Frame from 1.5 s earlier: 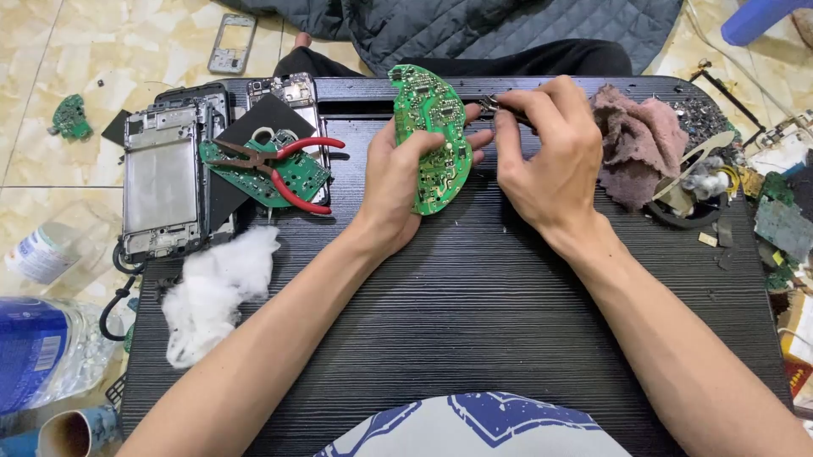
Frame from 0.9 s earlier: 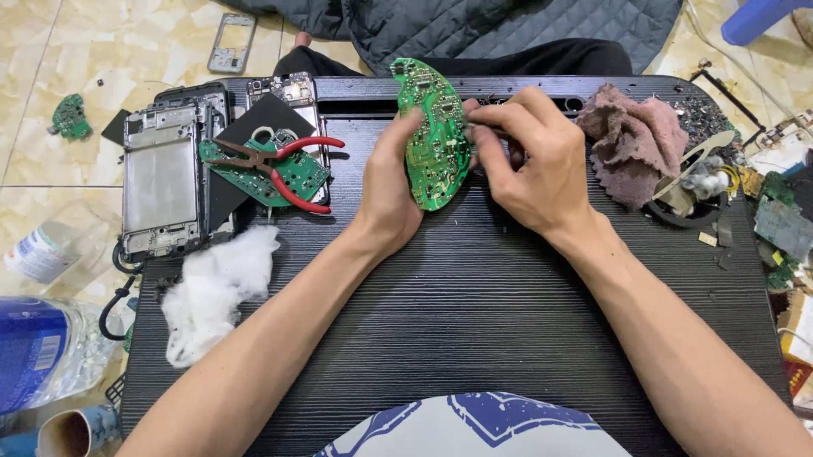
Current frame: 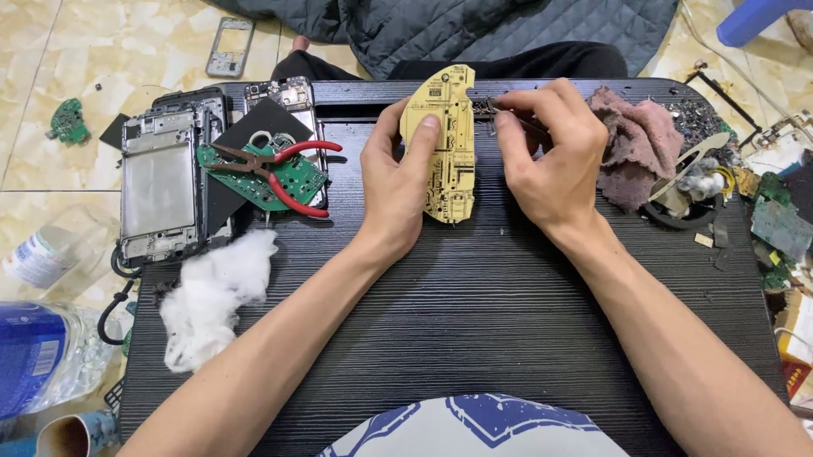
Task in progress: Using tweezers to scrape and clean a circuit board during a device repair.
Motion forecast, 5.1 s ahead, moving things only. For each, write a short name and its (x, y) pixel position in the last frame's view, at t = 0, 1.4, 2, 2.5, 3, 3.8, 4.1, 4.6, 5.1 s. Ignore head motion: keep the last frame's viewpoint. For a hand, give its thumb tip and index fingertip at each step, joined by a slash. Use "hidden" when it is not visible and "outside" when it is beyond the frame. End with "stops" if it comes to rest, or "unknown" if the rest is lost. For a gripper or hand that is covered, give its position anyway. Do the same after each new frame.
green and yellow half-moon circuit board: (443, 143) (444, 150) (443, 154) (443, 154) (445, 158) (445, 157) (443, 161) (443, 157) (439, 153)
curved metal tweezers: (511, 113) (490, 125) (485, 127) (485, 131) (484, 136) (481, 133) (479, 139) (480, 132) (474, 129)
left hand: (433, 124)/(429, 101) (452, 140)/(444, 107) (449, 134)/(437, 103) (453, 144)/(441, 98) (452, 142)/(446, 107) (455, 141)/(452, 111) (450, 144)/(447, 114) (455, 138)/(447, 108) (449, 136)/(444, 103)
right hand: (504, 114)/(499, 103) (483, 130)/(482, 116) (479, 130)/(475, 127) (474, 132)/(475, 130) (476, 138)/(480, 143) (482, 142)/(477, 139) (478, 140)/(472, 145) (478, 136)/(477, 132) (485, 130)/(480, 138)

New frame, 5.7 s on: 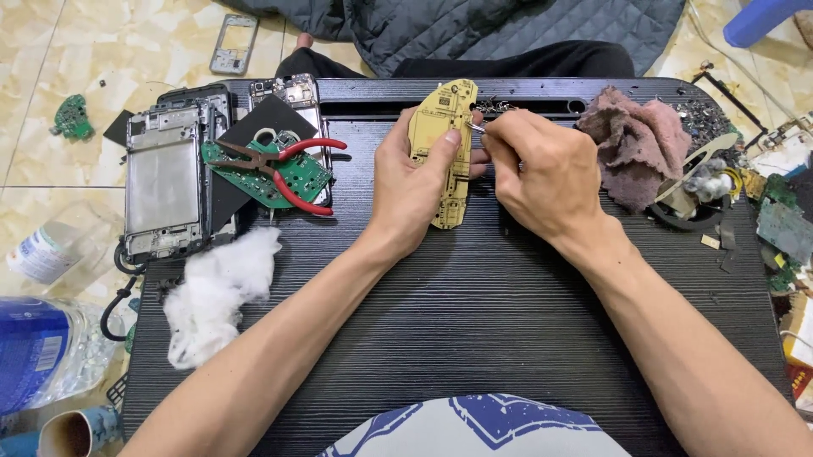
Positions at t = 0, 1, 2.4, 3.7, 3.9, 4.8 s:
green and yellow half-moon circuit board: (445, 152) (445, 148) (468, 146) (459, 159) (459, 158) (481, 163)
curved metal tweezers: (480, 129) (489, 123) (504, 108) (506, 111) (507, 110) (518, 92)
left hand: (453, 135)/(453, 107) (450, 132)/(443, 98) (471, 122)/(463, 101) (475, 142)/(455, 121) (468, 145)/(454, 125) (465, 134)/(473, 118)
right hand: (493, 132)/(485, 144) (486, 126)/(474, 122) (506, 111)/(493, 98) (495, 118)/(490, 97) (493, 127)/(491, 108) (498, 110)/(487, 114)

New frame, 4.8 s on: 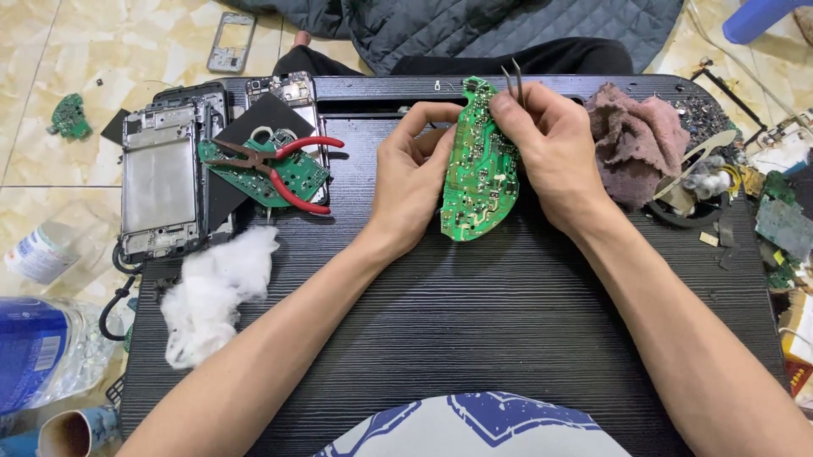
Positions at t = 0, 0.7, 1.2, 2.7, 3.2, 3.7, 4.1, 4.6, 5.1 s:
green and yellow half-moon circuit board: (479, 160) (476, 161) (477, 155) (444, 153) (443, 162) (444, 157) (421, 148) (427, 147) (433, 146)
curved metal tweezers: (516, 89) (532, 85) (537, 84) (478, 123) (468, 132) (486, 115) (473, 142) (481, 145) (481, 145)
left hand: (463, 131)/(470, 115) (465, 129)/(468, 117) (464, 127)/(482, 106) (459, 135)/(438, 90) (457, 139)/(432, 104) (458, 134)/(429, 94) (421, 129)/(387, 98) (411, 152)/(423, 118) (401, 132)/(393, 90)
right hand: (496, 106)/(484, 111) (492, 100)/(490, 117) (504, 100)/(493, 102) (484, 131)/(477, 115) (480, 124)/(474, 135) (491, 115)/(482, 109) (493, 150)/(471, 136) (333, 191)/(337, 139) (318, 213)/(308, 143)

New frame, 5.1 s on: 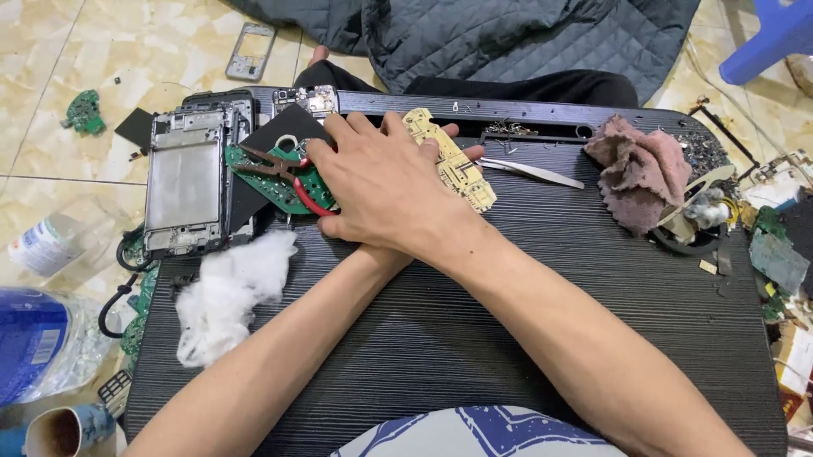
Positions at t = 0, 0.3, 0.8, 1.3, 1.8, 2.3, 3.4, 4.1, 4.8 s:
green and yellow half-moon circuit board: (451, 160) (450, 152) (454, 162) (459, 170) (458, 170) (451, 173) (458, 176) (450, 176) (446, 179)
red-handled pliers: (290, 170) (293, 161) (474, 136) (486, 147) (524, 148) (514, 151) (525, 152) (514, 149) (511, 153)
left hand: (422, 145)/(415, 104) (425, 140)/(407, 95) (446, 153)/(426, 93) (473, 156)/(451, 94) (487, 163)/(450, 95) (473, 159)/(447, 99) (478, 159)/(459, 104) stops
right hand: (332, 218)/(326, 150) (327, 207)/(320, 143) (488, 177)/(482, 118) (498, 185)/(489, 127) (521, 151)/(532, 136) (500, 152)/(524, 144) (520, 144)/(537, 147) (501, 150)/(510, 130) (495, 157)/(508, 143)

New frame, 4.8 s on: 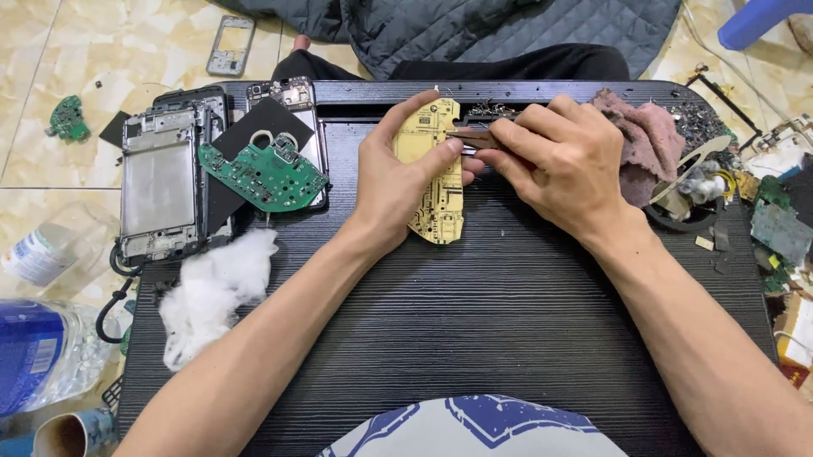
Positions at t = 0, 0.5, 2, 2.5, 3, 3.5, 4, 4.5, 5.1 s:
green and yellow half-moon circuit board: (432, 170) (435, 169) (434, 171) (434, 170) (435, 171) (436, 171) (439, 171) (449, 160) (417, 152)
red-handled pliers: (495, 140) (497, 139) (495, 144) (495, 143) (495, 144) (496, 145) (506, 128) (491, 110) (487, 117)
left hand: (457, 149)/(438, 91) (460, 149)/(439, 89) (462, 153)/(436, 92) (461, 145)/(439, 92) (463, 152)/(439, 92) (460, 150)/(437, 94) (459, 145)/(416, 104) (484, 176)/(448, 123) (399, 135)/(415, 101)
right hand: (481, 145)/(493, 130) (488, 145)/(493, 137) (487, 154)/(489, 138) (488, 152)/(487, 136) (487, 152)/(488, 138) (487, 153)/(489, 138) (495, 139)/(497, 124) (490, 117)/(476, 116) (486, 125)/(488, 106)

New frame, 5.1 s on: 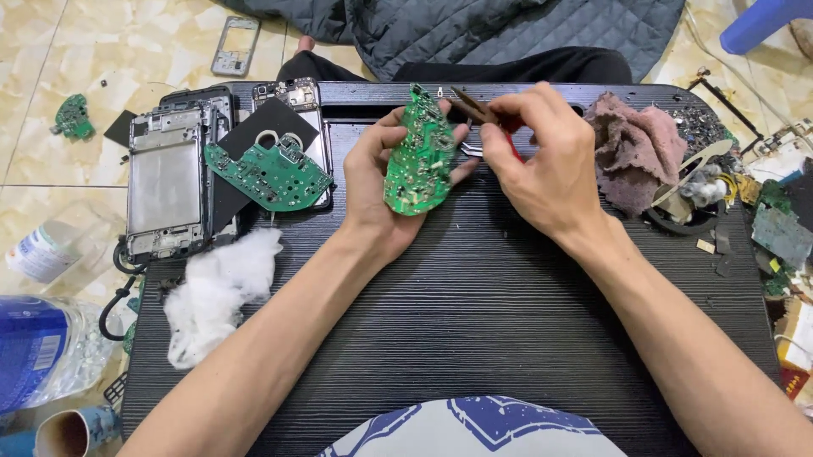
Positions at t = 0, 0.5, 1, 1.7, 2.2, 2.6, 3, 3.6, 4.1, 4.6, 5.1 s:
green and yellow half-moon circuit board: (420, 152) (435, 192) (458, 144) (435, 151) (450, 150) (460, 155) (463, 156) (464, 162) (452, 152) (453, 155) (461, 157)
curved metal tweezers: (474, 151) (474, 151) (474, 151) (474, 151) (513, 132) (492, 119) (482, 123) (486, 127) (511, 115) (522, 113) (494, 124)
red-handled pliers: (490, 118) (334, 114) (271, 193) (274, 179) stops
left hand: (402, 136)/(419, 102) (415, 141)/(434, 132) (401, 130)/(422, 126) (416, 134)/(434, 112) (437, 129)/(442, 109) (449, 146)/(459, 118) (457, 159)/(459, 119) (460, 163)/(461, 126) (444, 150)/(433, 114) (438, 137)/(436, 108) (435, 125)/(457, 106)
right hand: (490, 126)/(492, 108) (337, 114)/(326, 100) (277, 183)/(291, 182) (508, 157)/(510, 143) (534, 137)/(526, 127) (512, 121)/(505, 113) (508, 121)/(494, 119) (506, 133)/(496, 126) (527, 113)/(518, 120) (530, 122)/(524, 124) (512, 123)/(501, 120)

